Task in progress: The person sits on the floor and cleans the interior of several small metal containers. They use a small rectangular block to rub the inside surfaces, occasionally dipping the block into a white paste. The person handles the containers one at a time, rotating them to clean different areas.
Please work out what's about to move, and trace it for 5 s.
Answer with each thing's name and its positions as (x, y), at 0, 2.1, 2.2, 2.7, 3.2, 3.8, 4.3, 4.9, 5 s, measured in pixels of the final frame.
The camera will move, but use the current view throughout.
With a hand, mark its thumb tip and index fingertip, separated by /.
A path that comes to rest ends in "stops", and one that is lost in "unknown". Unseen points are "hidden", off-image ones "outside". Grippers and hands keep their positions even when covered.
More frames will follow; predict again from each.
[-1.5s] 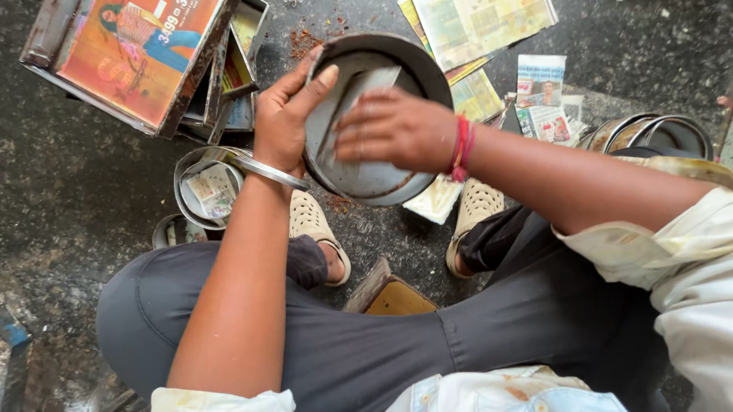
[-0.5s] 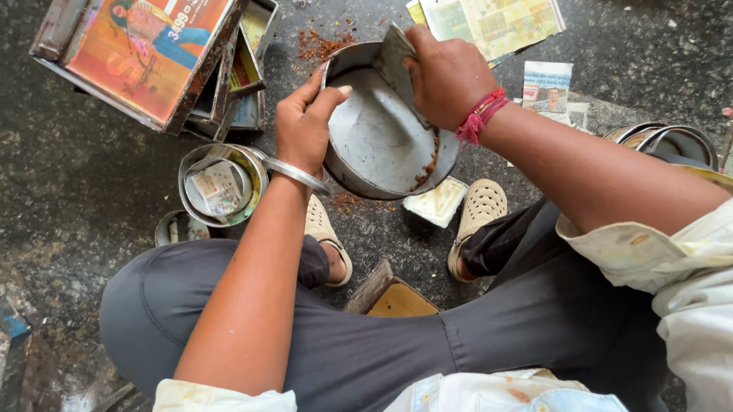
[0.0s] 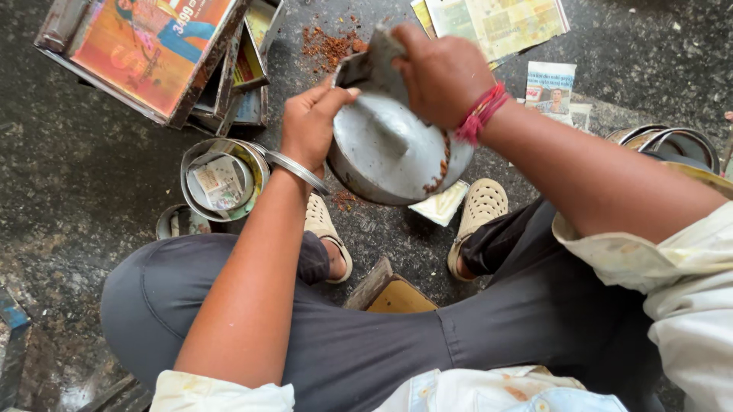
round metal baking pan: (399, 128) hidden hidden hidden (327, 100) (349, 88) (383, 77) (372, 79) (381, 76)
rectangular metal scraper: (387, 63) hidden hidden (389, 231) (397, 244) stops

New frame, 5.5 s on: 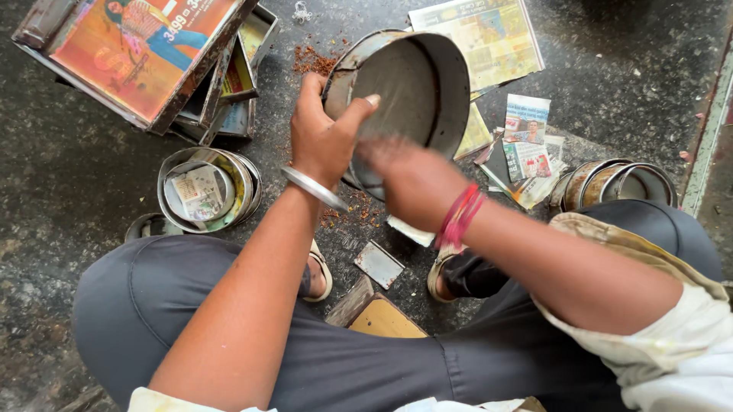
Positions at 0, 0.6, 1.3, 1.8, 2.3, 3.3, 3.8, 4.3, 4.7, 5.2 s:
round metal baking pan: (396, 112) (401, 101) (396, 104) (409, 108) (426, 102) (427, 99) (398, 89) (388, 86) (381, 84) (381, 72)
left hand: (375, 96)/(346, 92) (365, 97)/(339, 93) (364, 93)/(334, 87) (368, 90)/(349, 59) (372, 100)/(355, 65) (397, 99)/(360, 56) (383, 87)/(343, 57) unknown
right hand: (405, 160)/(371, 122) (434, 135)/(412, 105) (415, 152)/(379, 124) (430, 120)/(396, 100) (390, 194)/(392, 154) (412, 181)/(419, 152) (384, 202)/(389, 152) (379, 177)/(350, 132) (391, 158)/(361, 136) (382, 154)/(367, 129)

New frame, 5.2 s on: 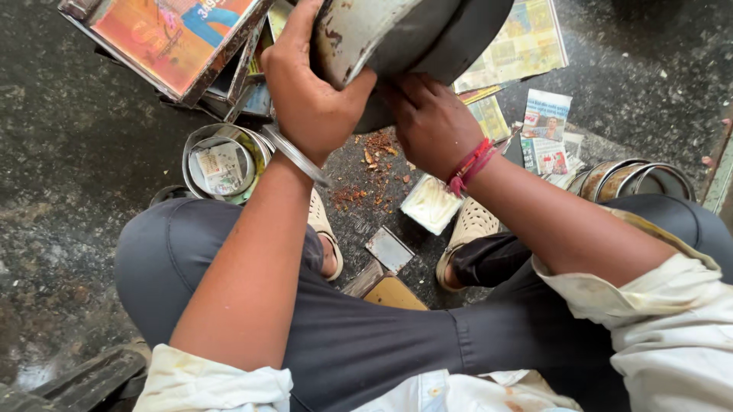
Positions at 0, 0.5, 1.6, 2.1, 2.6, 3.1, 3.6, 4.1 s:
round metal baking pan: (410, 40) (398, 24) (400, 27) (401, 40) (411, 39) (370, 59) (361, 37) (376, 41)
left hand: (361, 67)/(336, 10) (384, 57)/outside (357, 48)/outside (372, 50)/(344, 5) (402, 61)/outside (318, 52)/(296, 25) (332, 58)/outside (353, 62)/outside
right hand: (399, 131)/(386, 104) (400, 149)/(379, 105) (412, 126)/(381, 87) (407, 138)/(382, 93) (380, 134)/(372, 113) (375, 148)/(366, 111) (363, 170)/(343, 122) (384, 155)/(358, 111)

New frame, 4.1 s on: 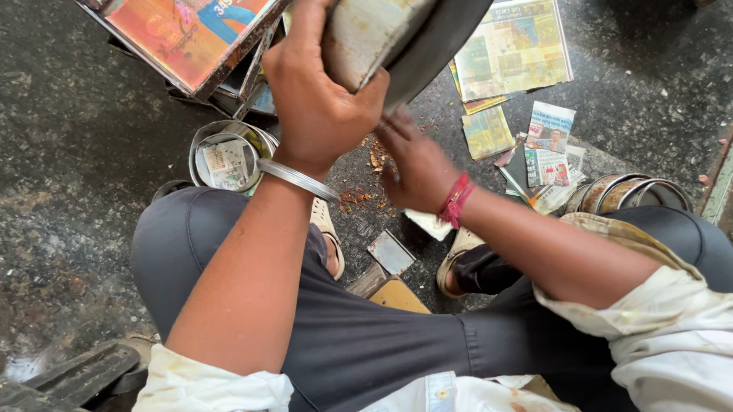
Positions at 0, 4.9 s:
right hand: (399, 156)/(375, 112) (439, 175)/(437, 152)

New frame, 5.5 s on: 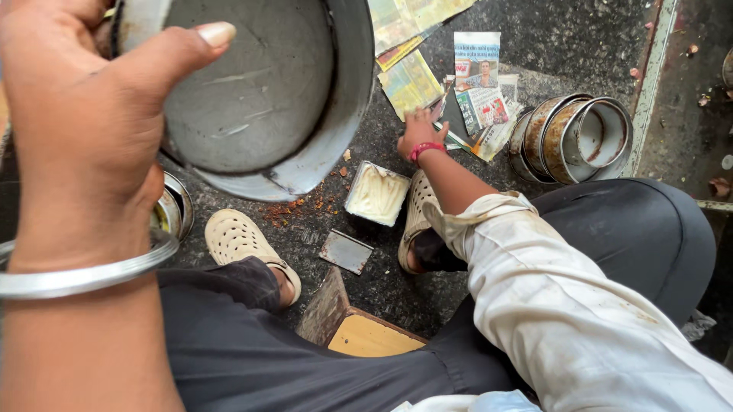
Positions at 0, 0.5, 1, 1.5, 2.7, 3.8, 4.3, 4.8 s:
round metal baking pan: (250, 80) (246, 31) (259, 34) (239, 28) (322, 36) (261, 50) (321, 68) (341, 45)
dark and yellowish newspaper sheet: (479, 140) (479, 140) (479, 140) (479, 140) (460, 74) (474, 7) outside (363, 23)
blue and white newspaper clipping with a portrait: (476, 61) (476, 61) (487, 16) (470, 1) (493, 73) stops
left hand: (212, 50)/outside (180, 13)/outside (189, 24)/(186, 24) (192, 14)/outside outside outside (261, 4)/outside (230, 2)/outside
right hand: (405, 142)/(409, 113) (454, 86)/(467, 71) (475, 63)/(491, 29) (490, 46)/(504, 18) (447, 103)/(456, 86) outside outside (328, 126)/(325, 105)

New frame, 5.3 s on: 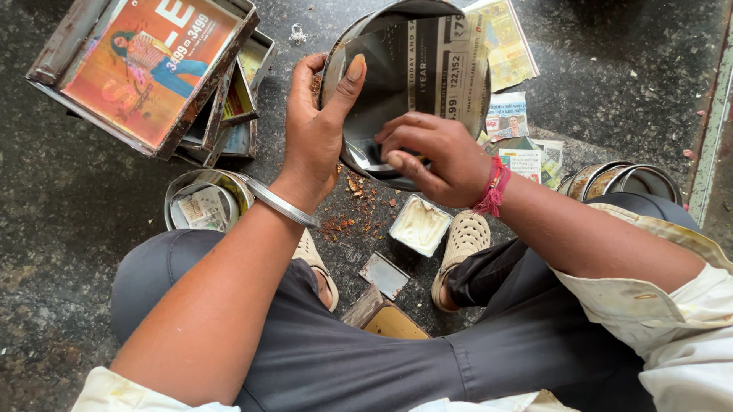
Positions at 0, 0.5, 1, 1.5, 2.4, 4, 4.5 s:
round metal baking pan: (405, 96) (419, 120) (391, 119) (379, 128) (394, 125) (367, 156) (237, 186)
dark and yellowish newspaper sheet: (418, 86) (428, 109) (399, 117) (382, 130) (404, 115) (251, 223) (186, 196)
left hand: (354, 70)/(342, 56) (391, 90)/(369, 69) (372, 78)/(338, 63) (371, 93)/(328, 74) (358, 107)/(337, 73) (299, 72)/(252, 52) (414, 126)/(375, 71)
right hand: (393, 158)/(389, 150) (405, 172)/(381, 107) (433, 160)/(416, 133) (407, 147)/(415, 124) (378, 179)/(334, 158) (419, 176)/(403, 159) (278, 186)/(286, 195)

